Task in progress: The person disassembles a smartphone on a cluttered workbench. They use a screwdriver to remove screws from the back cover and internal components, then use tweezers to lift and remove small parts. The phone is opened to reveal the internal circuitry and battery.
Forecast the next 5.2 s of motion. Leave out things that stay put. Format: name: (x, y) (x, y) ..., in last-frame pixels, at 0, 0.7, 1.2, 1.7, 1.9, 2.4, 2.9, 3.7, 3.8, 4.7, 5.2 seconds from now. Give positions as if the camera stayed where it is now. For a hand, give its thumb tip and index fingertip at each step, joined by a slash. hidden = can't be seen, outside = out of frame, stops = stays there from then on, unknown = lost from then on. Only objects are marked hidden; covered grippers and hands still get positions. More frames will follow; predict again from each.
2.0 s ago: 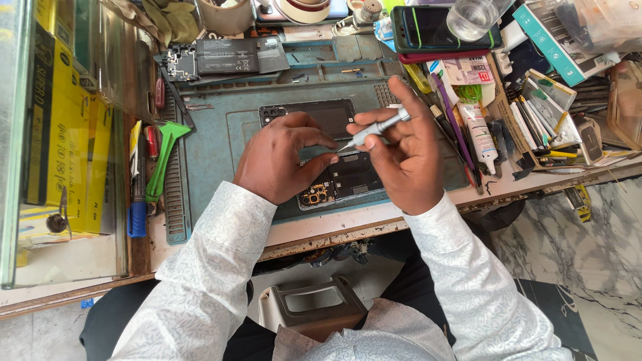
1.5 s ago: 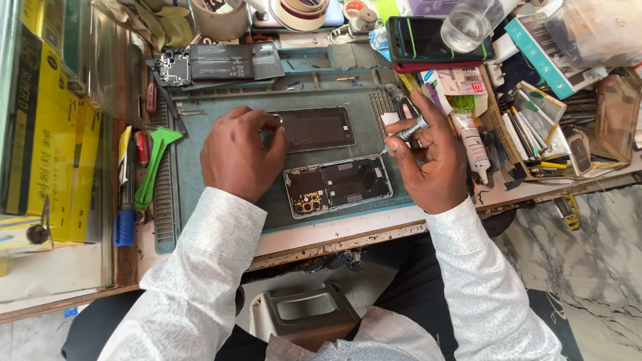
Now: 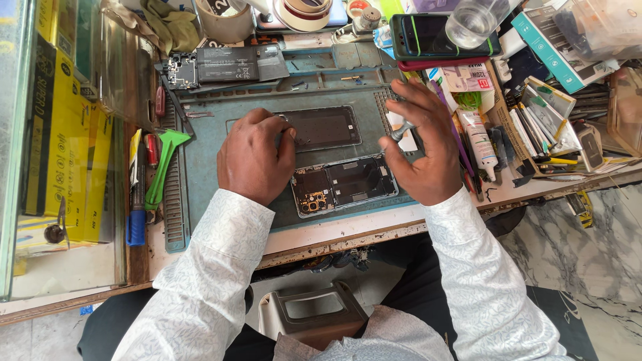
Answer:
left hand: (289, 133)/(287, 134) (297, 135)/(294, 134) (299, 135)/(297, 134) (301, 136)/(300, 135) (302, 137)/(301, 135) (304, 138)/(300, 137) (305, 140)/(303, 137) (306, 142)/(303, 139) stops
right hand: (391, 145)/(391, 101) (401, 138)/(392, 97) (405, 139)/(396, 96) (408, 138)/(395, 93) (404, 133)/(400, 89) (401, 140)/(400, 92) (404, 141)/(399, 93) (398, 136)/(397, 93) (402, 136)/(396, 93) (408, 139)/(399, 92) (411, 145)/(400, 97)

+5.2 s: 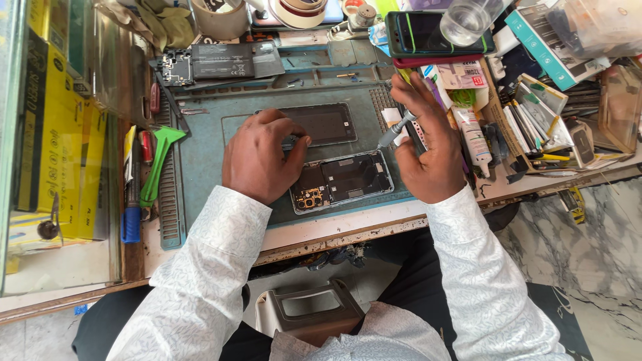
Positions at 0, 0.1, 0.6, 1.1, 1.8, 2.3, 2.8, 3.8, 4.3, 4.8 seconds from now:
silver precision screwdriver: (395, 130) (398, 127) (391, 131) (397, 130) (372, 137) (418, 137) (433, 137) (402, 143) stops
left hand: (304, 140)/(301, 138) (304, 141)/(300, 138) (303, 141)/(301, 138) (306, 143)/(304, 140) (322, 162)/(320, 154) (293, 124)/(290, 125) (306, 138)/(301, 133) (342, 191)/(328, 164) (340, 212)/(340, 154) (333, 212)/(342, 147)
right hand: (408, 140)/(397, 91) (400, 137)/(397, 92) (386, 139)/(387, 100) (396, 137)/(412, 82) (372, 145)/(398, 98) (402, 136)/(417, 97) (416, 131)/(425, 97) (441, 136)/(449, 109) (422, 139)/(430, 117) (438, 131)/(449, 117)

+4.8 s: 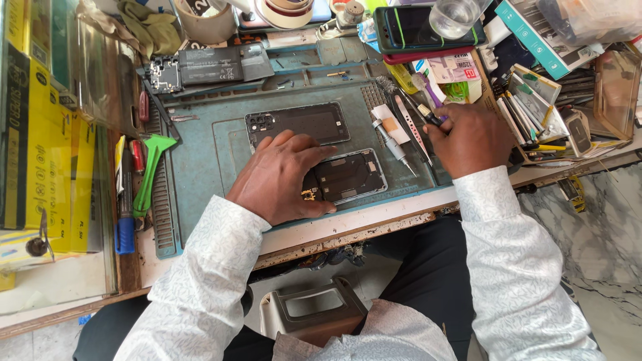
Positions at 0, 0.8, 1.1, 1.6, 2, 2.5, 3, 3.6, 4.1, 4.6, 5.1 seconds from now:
long thin metal pry tool: hidden hidden (447, 102) (460, 184) (427, 221) (421, 234) (421, 235) (423, 236) (418, 171) (453, 148) (451, 137)
opened smartphone body with exposed circuitry: (334, 182) (323, 180) (322, 181) (320, 184) (321, 184) (321, 183) (317, 183) (317, 183) (317, 185) stops
left hand: (325, 216)/(331, 150) (312, 215)/(333, 138) (310, 218)/(333, 146) (310, 219)/(323, 151) (311, 213)/(322, 154) (338, 222)/(330, 148) (354, 213)/(340, 149) (358, 209)/(340, 146) (359, 211)/(347, 149) (361, 211)/(357, 151) (362, 209)/(358, 151)
right hand: (428, 128)/(438, 113) (422, 126)/(430, 127) (448, 112)/(453, 105) (455, 173)/(468, 167) (406, 209)/(405, 190) (391, 218)/(394, 211) (391, 220)/(392, 211) (385, 214)/(388, 206) (398, 172)/(395, 162) (403, 155)/(398, 152) (387, 155)/(387, 153)

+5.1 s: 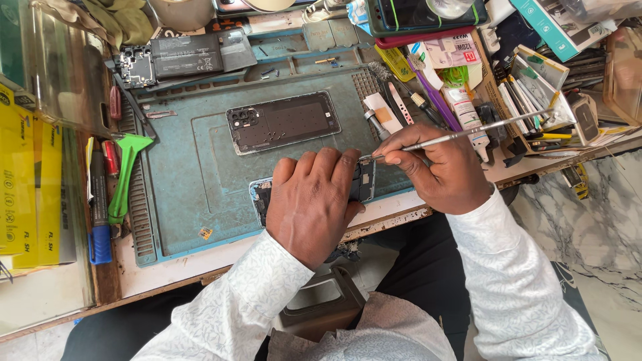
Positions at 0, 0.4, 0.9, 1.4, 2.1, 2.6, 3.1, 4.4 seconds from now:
long thin metal pry tool: (456, 135) (458, 131) (461, 153) (455, 170) (448, 147) (438, 137) (449, 143) (420, 186)
right hand: (385, 155)/(386, 152) (391, 151)/(391, 148) (396, 157)/(393, 154) (393, 167)/(393, 164) (399, 157)/(394, 158) (399, 151)/(393, 152) (406, 150)/(397, 149) (375, 167)/(392, 160)

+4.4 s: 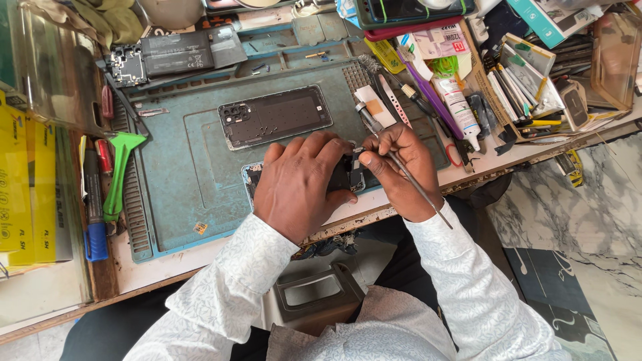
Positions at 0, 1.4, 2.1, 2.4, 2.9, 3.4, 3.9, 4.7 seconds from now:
long thin metal pry tool: (409, 175) (460, 170) (463, 171) (462, 169) (465, 171) (465, 169) (465, 170) (454, 183)
small black phone speaker module: (356, 168) (411, 160) (414, 162) (417, 162) (418, 167) (421, 172) (421, 175) (405, 163)
left hand: (352, 203)/(348, 150) (353, 205)/(342, 129) (351, 205)/(343, 129) (352, 207)/(342, 130) (351, 207)/(342, 129) (351, 207)/(342, 130) (349, 207)/(342, 132) (349, 204)/(340, 140)
right hand: (365, 158)/(382, 150) (427, 155)/(443, 150) (433, 156)/(446, 149) (435, 156)/(449, 150) (433, 161)/(451, 150) (435, 170)/(451, 155) (436, 171)/(452, 157) (413, 162)/(421, 151)

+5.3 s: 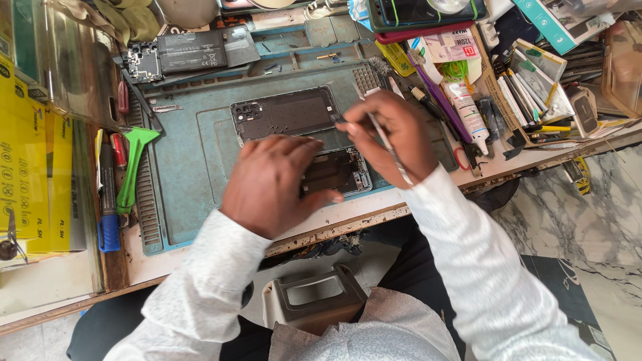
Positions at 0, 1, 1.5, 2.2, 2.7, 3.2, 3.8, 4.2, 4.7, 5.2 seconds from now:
long thin metal pry tool: (388, 146) (416, 139) (397, 194) (406, 203) (401, 199) (395, 206) (404, 210) (407, 213) (413, 210) (477, 165)
opened smartphone body with exposed circuitry: (313, 179) (313, 179) (310, 183) (308, 182) (317, 182) (316, 187) (325, 186) (329, 188) (332, 196) (335, 192)
small black phone speaker module: (339, 119) (313, 115) stops
left hand: (336, 202)/(316, 144) (293, 209)/(276, 164) (303, 223)/(292, 159) (305, 226)/(295, 156) (315, 219)/(300, 152) (318, 223)/(300, 158) (326, 227)/(306, 160) (325, 230)/(308, 162) (324, 229)/(310, 167) (328, 224)/(309, 162)
right hand: (348, 127)/(351, 120) (379, 111)/(373, 105) (374, 168)/(371, 160) (384, 170)/(383, 162) (382, 167)/(379, 160) (375, 173)/(374, 163) (384, 176)/(383, 170) (389, 180)/(388, 172) (395, 175)/(395, 169) (452, 149)/(455, 162)

